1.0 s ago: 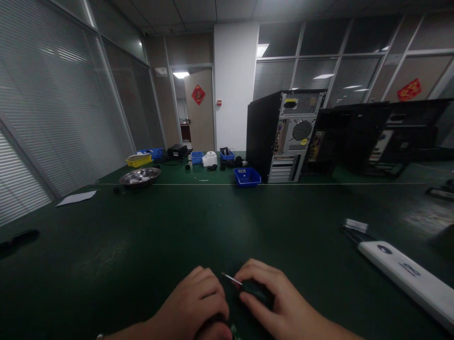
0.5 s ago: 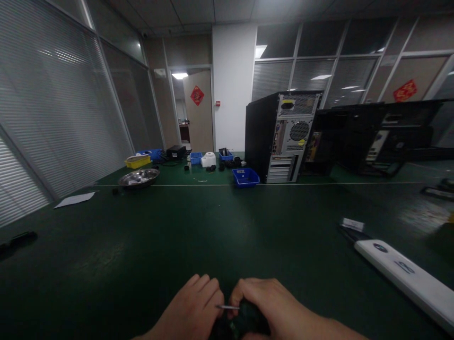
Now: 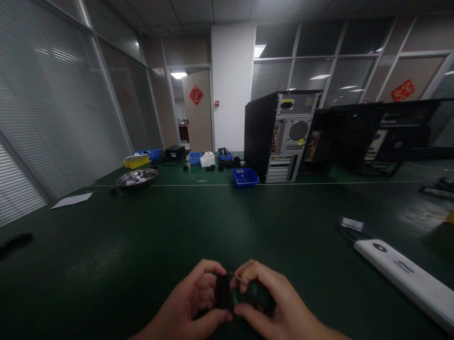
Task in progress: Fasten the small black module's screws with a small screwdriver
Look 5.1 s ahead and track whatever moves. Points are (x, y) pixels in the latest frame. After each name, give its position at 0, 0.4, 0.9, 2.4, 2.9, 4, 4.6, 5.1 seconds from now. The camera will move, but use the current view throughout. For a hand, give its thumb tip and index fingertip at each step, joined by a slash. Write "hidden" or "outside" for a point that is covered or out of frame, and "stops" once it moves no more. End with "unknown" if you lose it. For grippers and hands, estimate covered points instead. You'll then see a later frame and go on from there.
small screwdriver with dark green handle: (255, 292) (255, 301) (247, 309) (248, 292) stops
small black module with green circuit board: (226, 292) (228, 303) (227, 300) (209, 276) (210, 283) (212, 285) (209, 283) (216, 281)
left hand: (231, 318)/(229, 281) outside/(227, 298) (234, 317)/(231, 301) (215, 282)/(223, 275) (218, 292)/(225, 279) (221, 297)/(225, 284) (220, 299)/(215, 280) (218, 297)/(224, 273)
right hand: (238, 307)/(240, 295) (237, 313)/(241, 306) (232, 321)/(236, 318) (242, 298)/(226, 289) (241, 303)/(224, 293) stops

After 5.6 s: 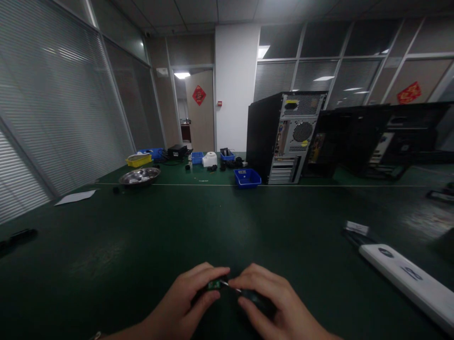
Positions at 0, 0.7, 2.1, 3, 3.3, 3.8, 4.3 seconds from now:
small screwdriver with dark green handle: (252, 298) (253, 297) (255, 282) (253, 287) (258, 275) stops
small black module with green circuit board: (214, 284) (216, 286) (222, 323) hidden hidden hidden hidden
small black module with green circuit board: hidden hidden hidden (223, 309) (227, 289) (230, 288) (232, 298)
left hand: (216, 295)/(233, 274) (216, 294)/(231, 280) (224, 324)/(244, 319) (223, 332)/(232, 298) (233, 316)/(230, 277) (235, 314)/(229, 278) (240, 331)/(231, 287)
right hand: (244, 304)/(227, 294) (246, 303)/(229, 297) (246, 281)/(235, 276) (255, 312)/(242, 292) (251, 284)/(244, 276) (242, 277)/(242, 273) (243, 281)/(237, 272)

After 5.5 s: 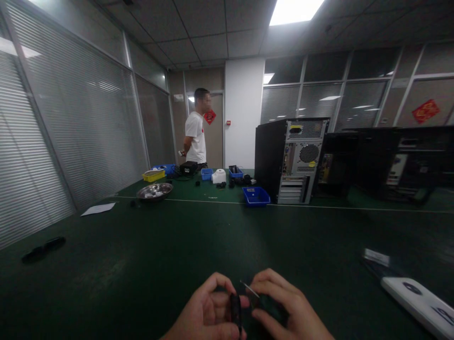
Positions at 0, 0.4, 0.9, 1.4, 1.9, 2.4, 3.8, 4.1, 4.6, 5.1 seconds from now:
small screwdriver with dark green handle: (265, 303) (264, 319) (262, 322) (263, 322) (263, 321) (266, 308) (261, 329) stops
small black module with green circuit board: (236, 311) (238, 314) (239, 313) (242, 305) (195, 249) (218, 288) (224, 309) stops
left hand: (240, 339)/(232, 299) outside/(241, 298) outside/(246, 304) (249, 322)/(253, 303) (199, 245)/(203, 240) (223, 292)/(228, 278) (234, 328)/(235, 313) (234, 331)/(235, 309) (235, 330)/(236, 310) (233, 334)/(235, 310)
right hand: (256, 309)/(246, 303) (250, 330)/(242, 317) (250, 330)/(240, 316) unknown

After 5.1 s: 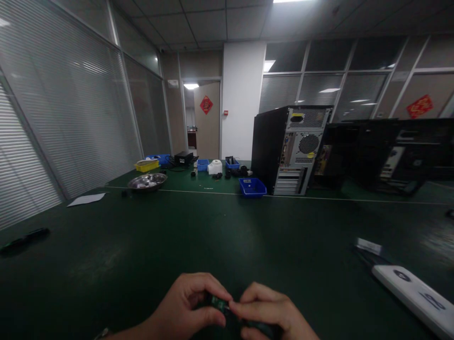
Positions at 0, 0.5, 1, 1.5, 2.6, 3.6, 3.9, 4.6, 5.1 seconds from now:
small screwdriver with dark green handle: (257, 325) (255, 320) (255, 319) (257, 314) (257, 319) (259, 299) (260, 306) (262, 315) (264, 329)
small black module with green circuit board: (219, 303) (218, 297) (221, 283) (222, 290) (221, 298) hidden hidden hidden hidden
small black module with green circuit board: hidden hidden hidden hidden hidden hidden outside (230, 313) (233, 322)
left hand: (227, 327)/(230, 303) (228, 319)/(230, 299) (220, 296)/(228, 266) (224, 301)/(234, 280) (225, 304)/(237, 296) outside outside/(222, 335) outside/(237, 310) outside/(238, 315)
right hand: (240, 336)/(226, 323) (243, 339)/(225, 308) (240, 334)/(225, 310) (245, 321)/(229, 303) (243, 327)/(229, 312) (248, 301)/(237, 289) (251, 328)/(242, 310) (252, 335)/(248, 319) (247, 339)/(251, 333)

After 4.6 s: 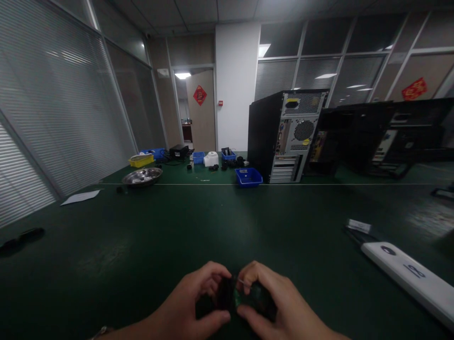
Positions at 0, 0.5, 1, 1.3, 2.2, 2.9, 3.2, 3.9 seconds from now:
small screwdriver with dark green handle: (258, 295) (259, 307) (253, 312) (255, 327) (253, 284) (252, 296) stops
small black module with green circuit board: (227, 295) (230, 303) (229, 298) (226, 283) (215, 270) (215, 278) (217, 277) (217, 284)
left hand: (228, 327)/(234, 291) outside/(234, 296) (239, 334)/(232, 293) (231, 294)/(233, 270) (216, 267)/(223, 265) (222, 288)/(229, 276) (225, 286)/(231, 277) (225, 289)/(231, 279)
right hand: (249, 313)/(244, 299) (243, 317)/(246, 311) (238, 317)/(243, 319) (239, 323)/(242, 324) (248, 297)/(235, 278) (244, 302)/(225, 290) (243, 300)/(225, 289) (240, 303)/(224, 289)

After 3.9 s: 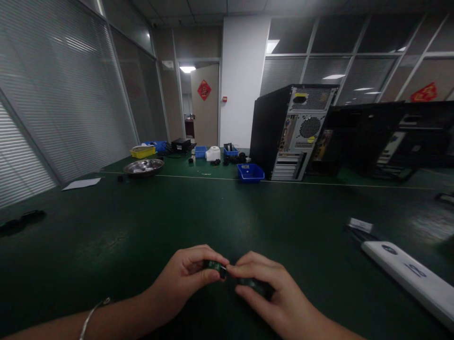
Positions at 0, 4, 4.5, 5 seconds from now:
small screwdriver with dark green handle: (252, 282) hidden (253, 264) (251, 277)
left hand: (224, 274)/(231, 266) (227, 271)/(225, 260) (228, 289)/(234, 297) (232, 299)/(226, 276)

